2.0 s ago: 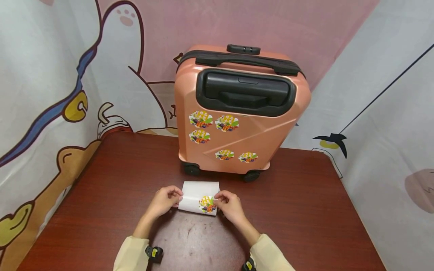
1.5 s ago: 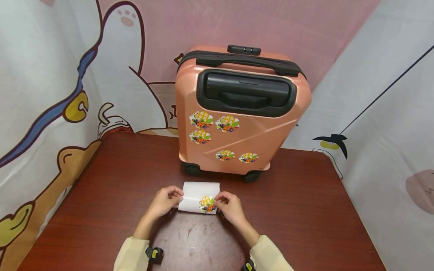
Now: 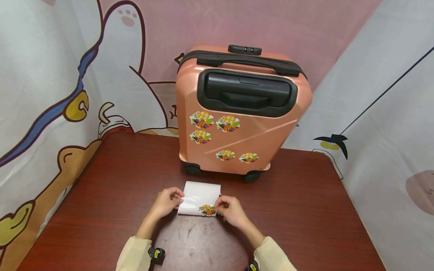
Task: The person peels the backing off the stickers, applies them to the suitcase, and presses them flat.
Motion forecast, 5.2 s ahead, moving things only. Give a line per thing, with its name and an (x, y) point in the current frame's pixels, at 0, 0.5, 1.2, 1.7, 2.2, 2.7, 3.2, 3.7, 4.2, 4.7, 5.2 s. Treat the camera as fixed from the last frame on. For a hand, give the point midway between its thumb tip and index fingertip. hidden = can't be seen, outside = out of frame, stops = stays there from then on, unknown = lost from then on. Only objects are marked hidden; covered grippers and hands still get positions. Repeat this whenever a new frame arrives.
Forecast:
colorful fruit sticker: (207, 210) (208, 210) (211, 208) (212, 202) (214, 196) (215, 193) (216, 190) (221, 182) (225, 173) (230, 166) (237, 160)
left hand: (187, 200) (186, 200) (184, 202) (188, 195) (199, 192) (210, 193) (213, 189) (218, 181) (222, 174) (227, 166) (236, 160)
right hand: (220, 210) (221, 211) (224, 209) (226, 204) (227, 198) (227, 195) (229, 190) (233, 183) (237, 175) (241, 168) (249, 162)

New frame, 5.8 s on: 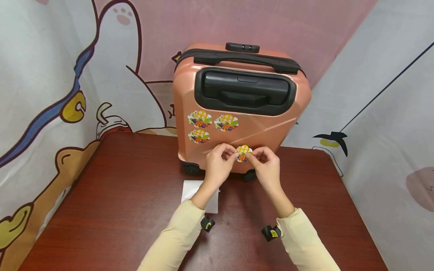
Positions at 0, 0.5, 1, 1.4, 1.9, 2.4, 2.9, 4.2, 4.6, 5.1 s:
colorful fruit sticker: (243, 154) (248, 151) (252, 149) (256, 147) (259, 144) stops
left hand: (242, 153) (247, 150) (251, 146) (254, 145) (257, 144) (258, 143) (258, 142) (254, 141) (250, 142) (255, 145)
right hand: (255, 155) (259, 152) (261, 150) (264, 149) (267, 147) (268, 146) (269, 145) stops

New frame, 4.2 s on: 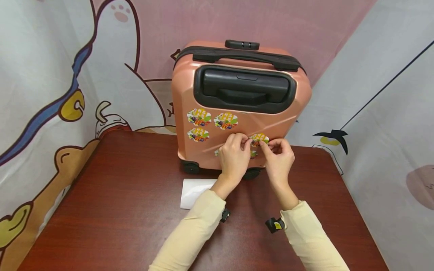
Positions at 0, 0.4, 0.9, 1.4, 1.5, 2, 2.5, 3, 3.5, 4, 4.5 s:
right hand: (271, 143) (274, 144) (271, 145) (270, 142) (271, 140) (266, 146) (266, 141) (267, 141) (262, 147) (266, 142) (272, 136)

